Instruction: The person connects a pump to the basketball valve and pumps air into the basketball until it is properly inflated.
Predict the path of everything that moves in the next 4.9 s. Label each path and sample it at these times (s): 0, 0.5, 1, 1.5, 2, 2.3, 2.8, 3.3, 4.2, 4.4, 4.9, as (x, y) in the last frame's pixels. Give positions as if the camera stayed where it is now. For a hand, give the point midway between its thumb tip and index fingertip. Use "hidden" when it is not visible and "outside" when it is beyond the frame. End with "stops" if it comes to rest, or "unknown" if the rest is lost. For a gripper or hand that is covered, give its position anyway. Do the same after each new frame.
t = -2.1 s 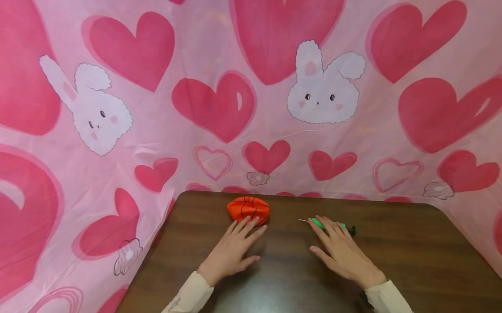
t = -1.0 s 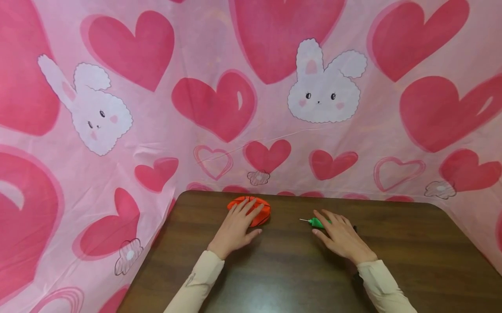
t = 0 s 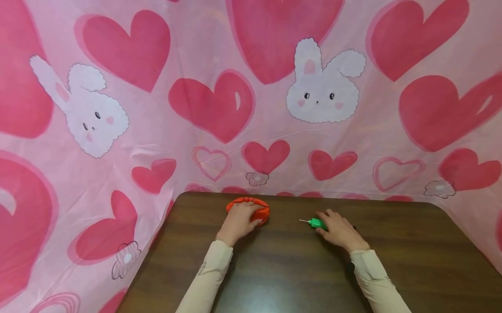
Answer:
small orange basketball: (248, 210) (248, 211) (253, 217) (258, 226) (261, 231) stops
green hand pump with black plunger: (327, 225) (327, 227) (321, 233) (309, 233) (309, 235) (306, 238) (309, 238) (308, 237) (304, 236) stops
left hand: (262, 216) (259, 215) (260, 220) (267, 227) (269, 231) (271, 233) (274, 234) stops
right hand: (318, 226) (322, 231) (315, 236) (304, 237) (301, 239) (298, 240) (307, 243) (304, 240) (298, 240) stops

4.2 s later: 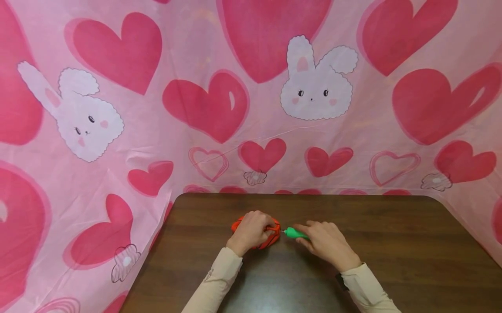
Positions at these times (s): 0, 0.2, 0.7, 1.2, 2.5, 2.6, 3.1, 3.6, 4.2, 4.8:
left hand: (273, 232) (274, 232) (274, 232) (274, 233) (277, 233) (277, 232) (278, 231) (279, 231) (284, 231) (297, 234)
right hand: (296, 237) (295, 237) (293, 237) (289, 237) (287, 237) (288, 237) (299, 240) (306, 242) (312, 243) (316, 243)

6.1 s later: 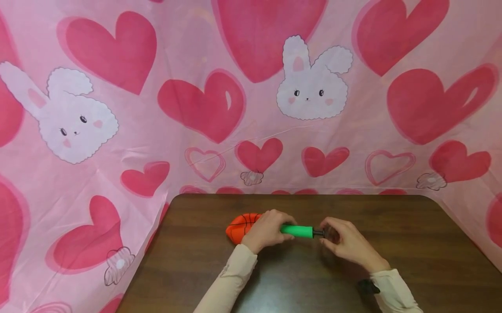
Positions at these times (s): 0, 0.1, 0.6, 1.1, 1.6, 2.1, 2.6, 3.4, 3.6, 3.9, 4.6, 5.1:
right hand: (321, 239) (322, 239) (324, 238) (335, 236) (349, 232) (355, 231) (353, 229) (321, 232) (317, 233) (318, 233) (322, 232) (344, 228)

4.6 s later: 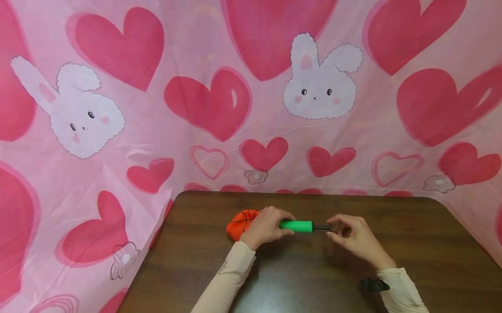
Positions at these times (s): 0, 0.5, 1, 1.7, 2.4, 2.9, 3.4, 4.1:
right hand: (327, 233) (349, 229) (356, 228) (341, 226) (321, 231) (322, 232) (335, 233) (351, 228)

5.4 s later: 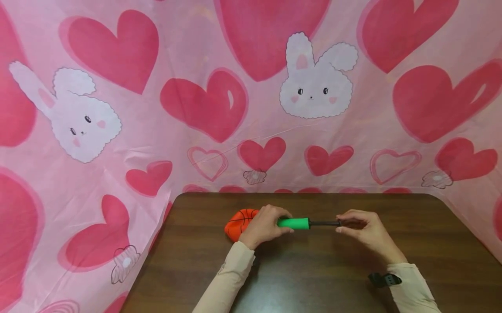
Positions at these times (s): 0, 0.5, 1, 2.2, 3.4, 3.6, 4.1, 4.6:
right hand: (338, 226) (322, 231) (319, 232) (351, 223) (330, 228) (323, 230) (319, 231) (324, 230)

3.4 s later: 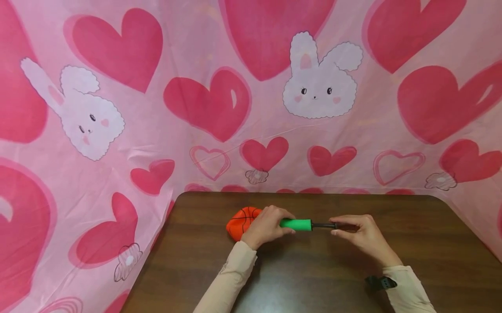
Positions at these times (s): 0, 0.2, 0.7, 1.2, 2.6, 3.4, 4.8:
right hand: (333, 229) (326, 231) (321, 232) (327, 231) (343, 227) (319, 228) (355, 229)

